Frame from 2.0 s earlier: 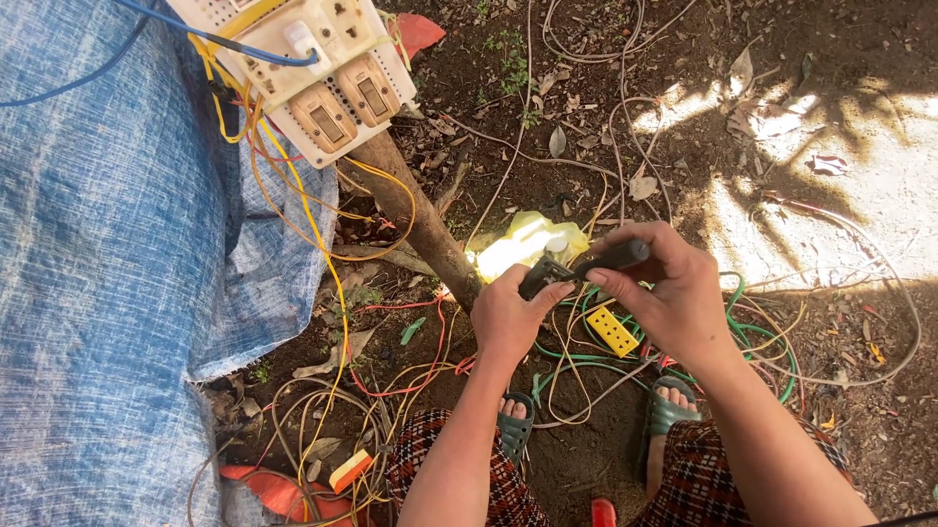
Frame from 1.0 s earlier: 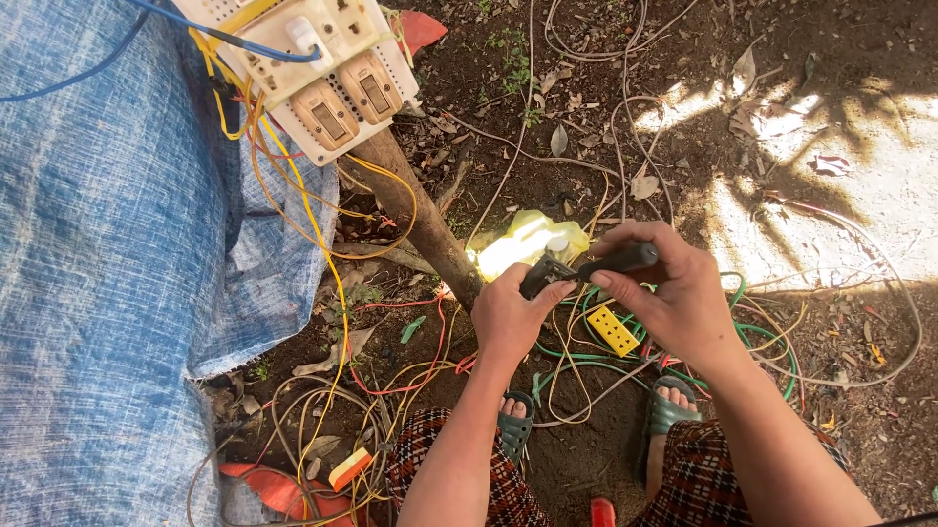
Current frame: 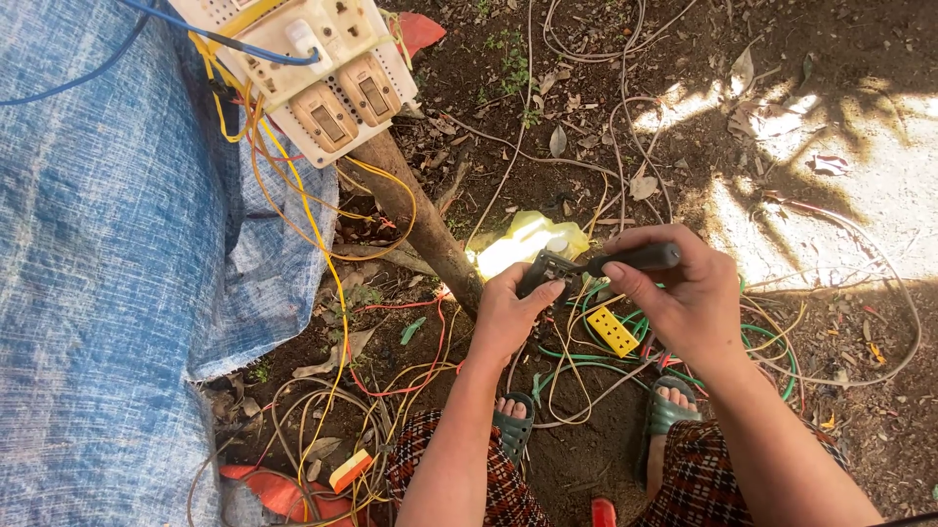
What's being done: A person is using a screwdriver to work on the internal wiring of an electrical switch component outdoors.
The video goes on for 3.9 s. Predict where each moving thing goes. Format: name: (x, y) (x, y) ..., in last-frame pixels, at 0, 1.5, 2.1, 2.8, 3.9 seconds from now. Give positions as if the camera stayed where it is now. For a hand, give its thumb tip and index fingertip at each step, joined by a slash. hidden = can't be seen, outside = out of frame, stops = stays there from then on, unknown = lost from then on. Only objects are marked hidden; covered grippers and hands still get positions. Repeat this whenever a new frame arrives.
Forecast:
black-handled screwdriver: (630, 259) (607, 277) (609, 276) (598, 273) (617, 260)
right hand: (605, 270)/(620, 244) (580, 283)/(596, 266) (585, 280)/(600, 265) (586, 293)/(587, 261) (608, 273)/(611, 242)

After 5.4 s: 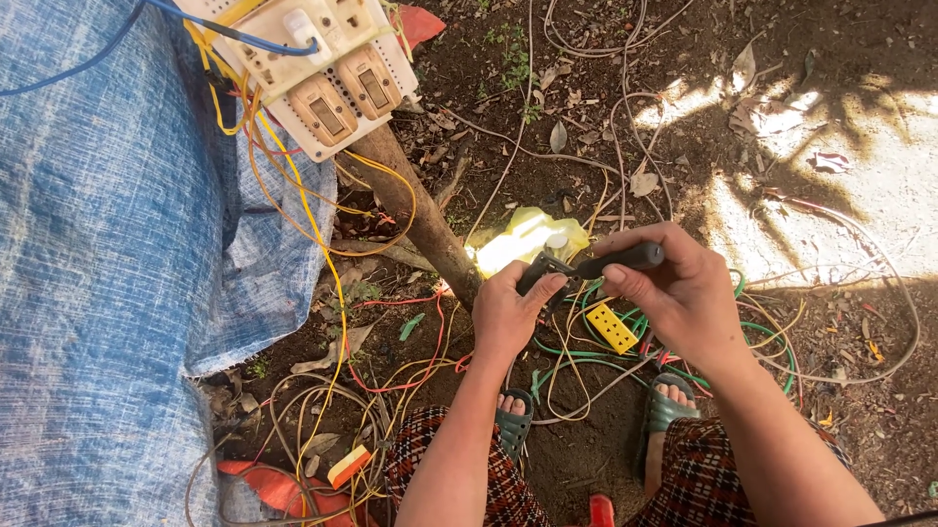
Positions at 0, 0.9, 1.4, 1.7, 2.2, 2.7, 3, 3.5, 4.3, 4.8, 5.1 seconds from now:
black electrical switch component: (545, 274) (547, 274) (550, 274) (551, 275) (555, 276) (555, 276) (556, 276) (557, 278) (560, 280) (570, 284) (573, 289)
right hand: (612, 274)/(613, 248) (611, 271)/(614, 247) (612, 269)/(615, 239) (609, 275)/(611, 248) (608, 274)/(618, 254) (602, 273)/(611, 252) (606, 269)/(613, 249) (588, 276)/(601, 255) (587, 280)/(603, 257) (603, 280)/(617, 241) (598, 280)/(601, 257)

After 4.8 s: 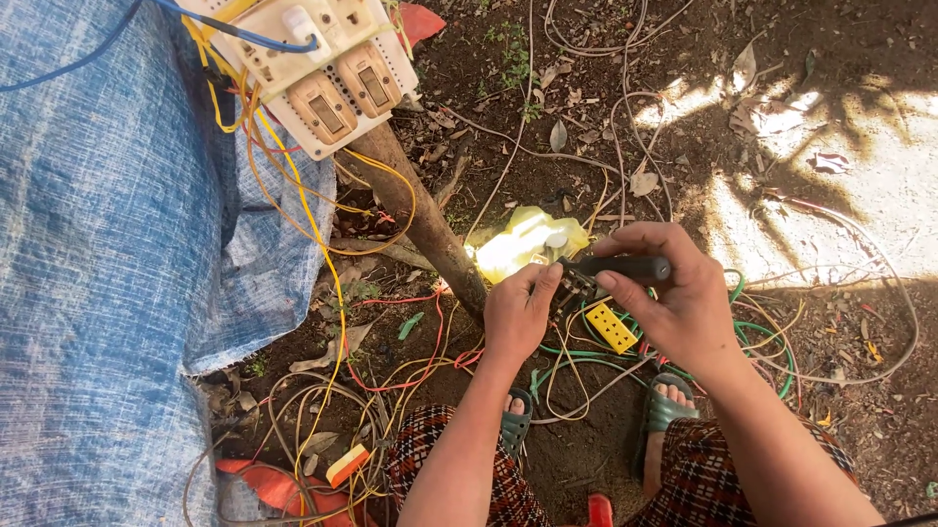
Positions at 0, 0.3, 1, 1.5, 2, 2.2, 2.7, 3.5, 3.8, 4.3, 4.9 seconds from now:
black electrical switch component: (570, 284) (573, 289) (578, 291) (587, 296) (591, 298) stops
left hand: (552, 264)/(556, 287) (557, 266)/(563, 287) (561, 271)/(569, 290) (569, 272)/(572, 293) (575, 276)/(575, 296) (571, 275)/(572, 294) (577, 278)/(575, 293) (581, 282)/(578, 294) stops
right hand: (604, 280)/(618, 240) (598, 279)/(601, 256) (602, 280)/(603, 255) (603, 278)/(613, 251) (604, 282)/(610, 258) (605, 274)/(608, 251) (605, 275)/(609, 253) (601, 276)/(605, 252) (609, 273)/(613, 253) (607, 274)/(609, 253) (605, 276)/(605, 255)

